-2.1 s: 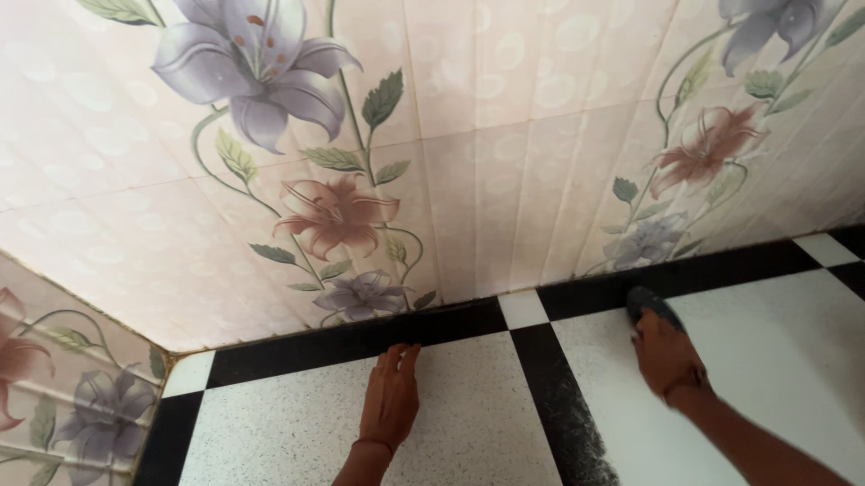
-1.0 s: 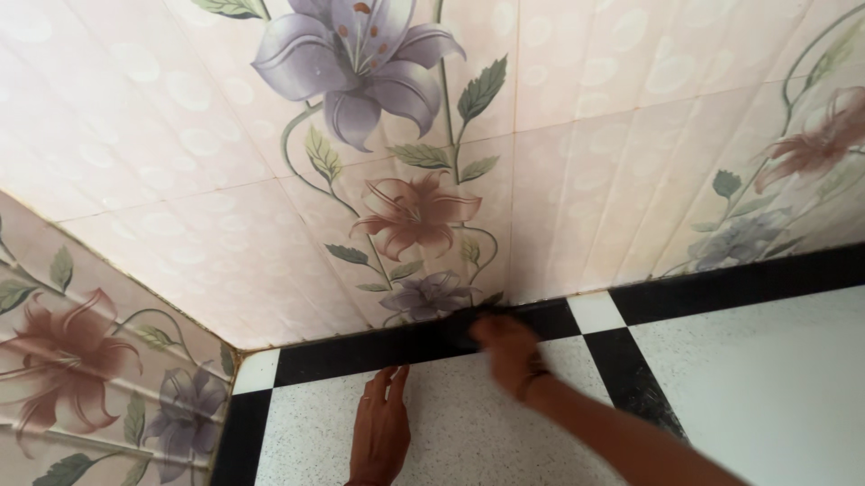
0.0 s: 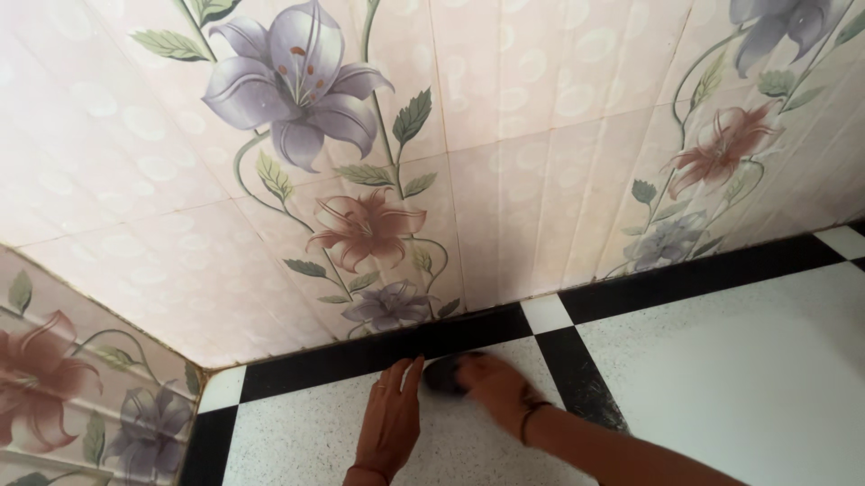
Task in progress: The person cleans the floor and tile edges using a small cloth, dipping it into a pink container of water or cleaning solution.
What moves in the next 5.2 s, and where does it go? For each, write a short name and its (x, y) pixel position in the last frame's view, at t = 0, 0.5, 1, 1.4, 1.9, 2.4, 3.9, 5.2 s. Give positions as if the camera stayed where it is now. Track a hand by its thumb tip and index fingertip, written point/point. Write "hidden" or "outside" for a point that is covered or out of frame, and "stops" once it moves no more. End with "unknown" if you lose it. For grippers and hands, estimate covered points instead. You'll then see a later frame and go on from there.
dark oval scrub brush: (454, 373) (648, 309) (394, 367) (434, 361) (299, 368) (353, 395) (265, 380) (244, 426)
left hand: (406, 398)/(416, 358) (402, 411)/(411, 369) (414, 372)/(399, 352) (452, 407)/(452, 365) (300, 410)/(310, 371) (369, 438)/(365, 396) (284, 411)/(268, 374) (261, 457)/(252, 413)
right hand: (473, 381)/(468, 373) (621, 317)/(626, 322) (433, 370)/(417, 357) (474, 361)/(452, 344) (435, 350)/(412, 329) (453, 355)/(430, 333) (421, 423)/(389, 412) (419, 414)/(380, 401)

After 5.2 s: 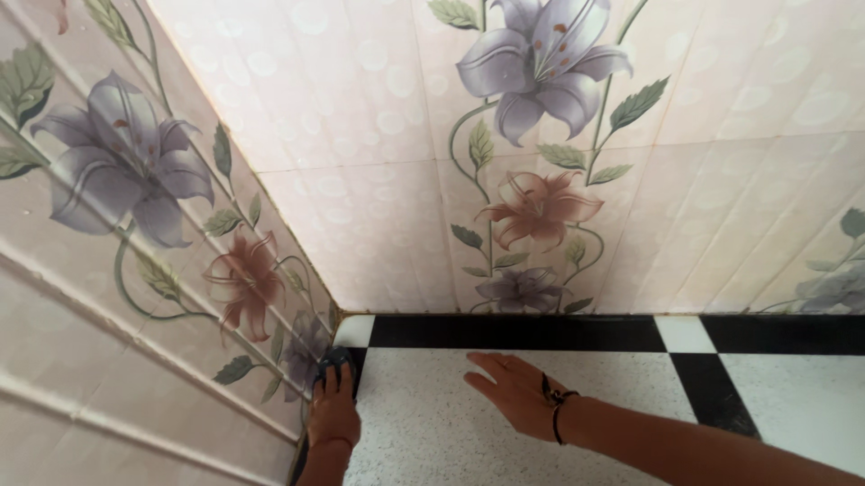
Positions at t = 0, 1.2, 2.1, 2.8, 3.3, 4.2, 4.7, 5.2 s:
dark oval scrub brush: (335, 370) (571, 384) (741, 369) (805, 379) (666, 390) (644, 334) (696, 333) (510, 352)
left hand: (345, 401)/(343, 361) (581, 423)/(570, 400) (515, 423)/(485, 372) (509, 425)/(491, 349) (499, 418)/(481, 344) (505, 416)/(490, 343) (505, 419)/(484, 347) (485, 356)/(476, 329)
right hand: (503, 396)/(468, 376) (571, 372)/(557, 353) (708, 389)/(712, 355) (766, 394)/(774, 360) (678, 424)/(650, 387) (647, 357)/(638, 341) (692, 365)/(689, 328) (515, 392)/(493, 355)

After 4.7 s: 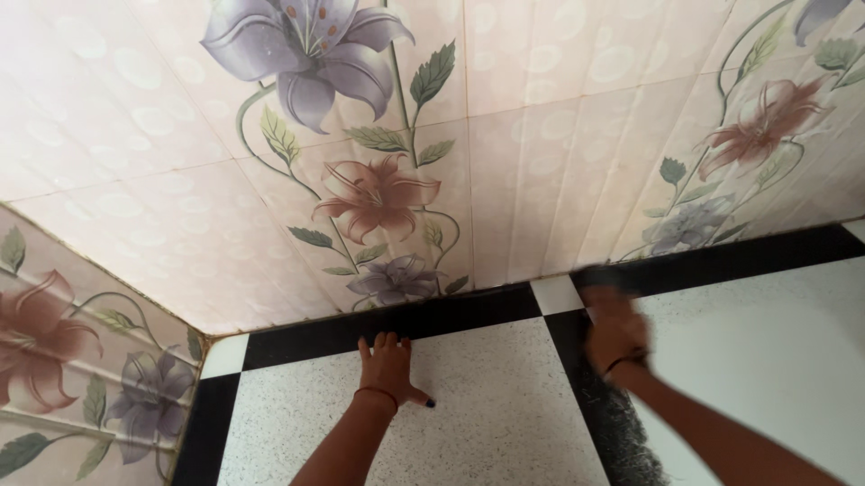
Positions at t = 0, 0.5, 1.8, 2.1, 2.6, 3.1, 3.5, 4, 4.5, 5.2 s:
dark oval scrub brush: (600, 289) (426, 341) (343, 361) (369, 358) (226, 378) (254, 360) (272, 348) (263, 351) (224, 418) (298, 371)
left hand: (429, 410)/(402, 339) (401, 350)/(391, 322) (363, 396)/(356, 362) (372, 384)/(376, 364) (242, 408)/(228, 371) (277, 393)/(265, 353) (276, 397)/(279, 352) (267, 395)/(269, 348) (238, 459)/(230, 415) (299, 414)/(305, 368)
right hand: (599, 321)/(594, 285) (435, 380)/(409, 347) (434, 365)/(413, 339) (432, 373)/(410, 345) (435, 381)/(411, 354) (432, 388)/(405, 364) (405, 402)/(375, 377) (403, 411)/(375, 389) (410, 402)/(379, 378) (437, 379)/(408, 355)

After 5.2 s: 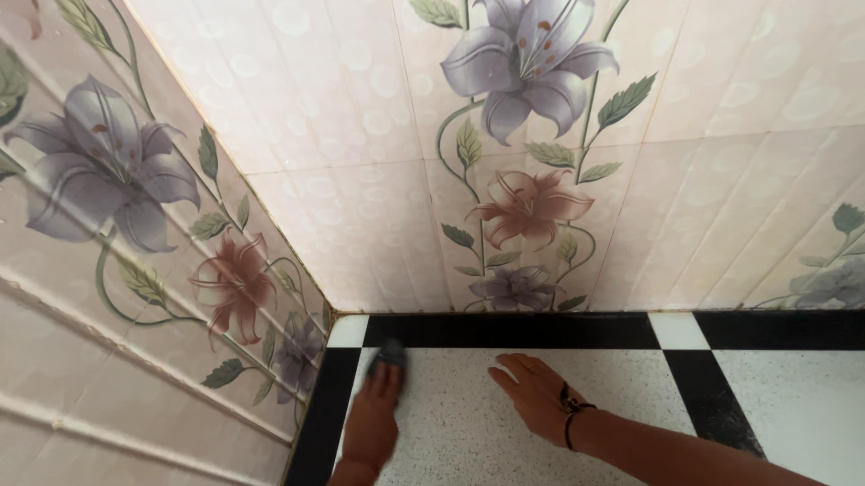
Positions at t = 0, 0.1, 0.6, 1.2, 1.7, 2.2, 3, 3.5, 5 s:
dark oval scrub brush: (387, 366) (387, 385) (428, 344) (475, 339) (620, 384) (528, 354) (596, 392) (769, 377) (619, 383)
left hand: (383, 407)/(394, 364) (375, 433)/(395, 390) (416, 387)/(435, 347) (483, 373)/(478, 343) (591, 397)/(604, 387) (487, 360)/(494, 342) (526, 393)/(505, 349) (522, 406)/(498, 344) (517, 404)/(495, 342)
right hand: (523, 400)/(496, 371) (536, 402)/(506, 374) (539, 413)/(507, 386) (573, 402)/(541, 375) (611, 405)/(605, 381) (558, 388)/(527, 369) (594, 421)/(576, 385) (744, 397)/(748, 366) (635, 420)/(603, 393)

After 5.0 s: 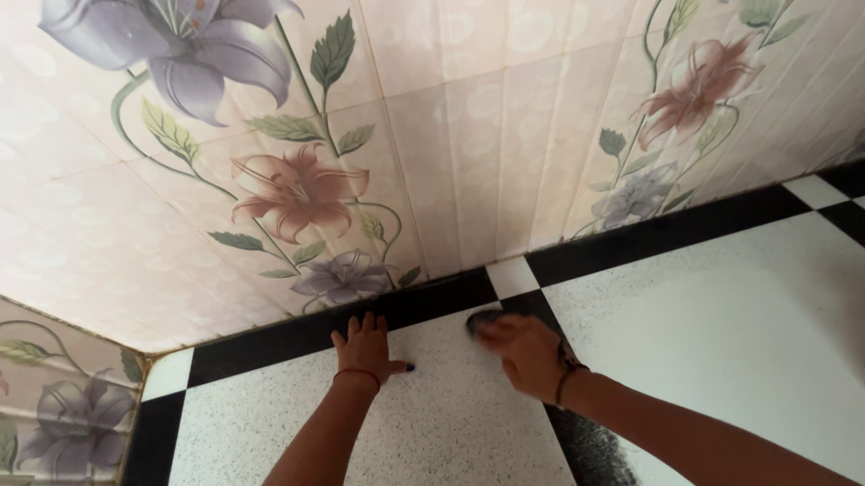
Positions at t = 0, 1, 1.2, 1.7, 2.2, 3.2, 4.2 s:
dark oval scrub brush: (495, 327) (525, 308) (547, 320) (533, 335) (520, 298) (513, 285) (411, 311)
left hand: (408, 371)/(379, 316) (418, 370)/(387, 315) (417, 371)/(388, 315) (416, 366)/(388, 311) (415, 366)/(388, 310) (423, 367)/(393, 313) (431, 361)/(413, 324)
right hand: (512, 357)/(482, 340) (518, 335)/(493, 318) (551, 327)/(521, 317) (542, 353)/(503, 337) (513, 311)/(501, 299) (535, 316)/(502, 297) (434, 327)/(415, 310)

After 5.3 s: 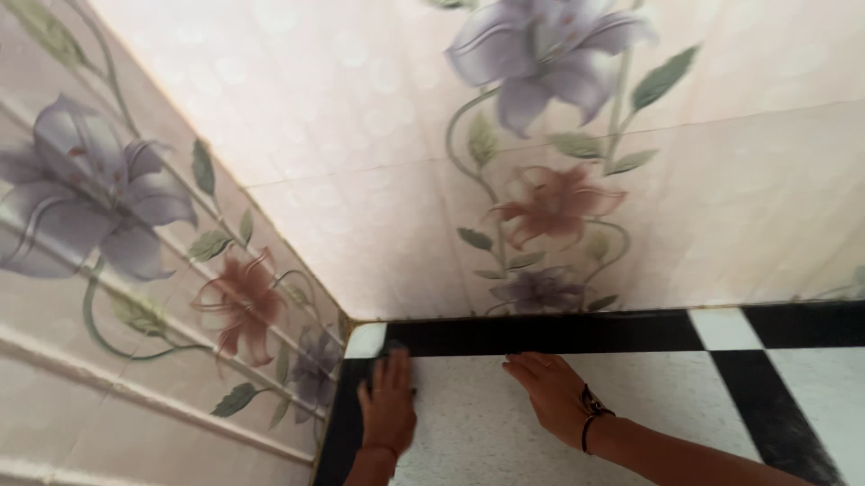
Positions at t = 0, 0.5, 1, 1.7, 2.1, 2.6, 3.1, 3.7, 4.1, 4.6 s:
dark oval scrub brush: (393, 364) (423, 344) (426, 342) (376, 413) (371, 416) (426, 444) (431, 412) (424, 357) (515, 346) (822, 369)
left hand: (402, 396)/(407, 354) (442, 367)/(432, 332) (433, 377)/(437, 333) (389, 443)/(388, 399) (384, 455)/(382, 408) (397, 400)/(404, 366) (409, 370)/(408, 347) (413, 368)/(406, 339) (463, 367)/(460, 337) (556, 365)/(561, 328)
right hand: (536, 387)/(507, 364) (518, 392)/(488, 364) (528, 383)/(499, 355) (533, 385)/(501, 361) (538, 393)/(503, 370) (449, 447)/(437, 411) (437, 453)/(414, 406) (421, 397)/(418, 353) (549, 376)/(528, 349) (800, 418)/(813, 395)

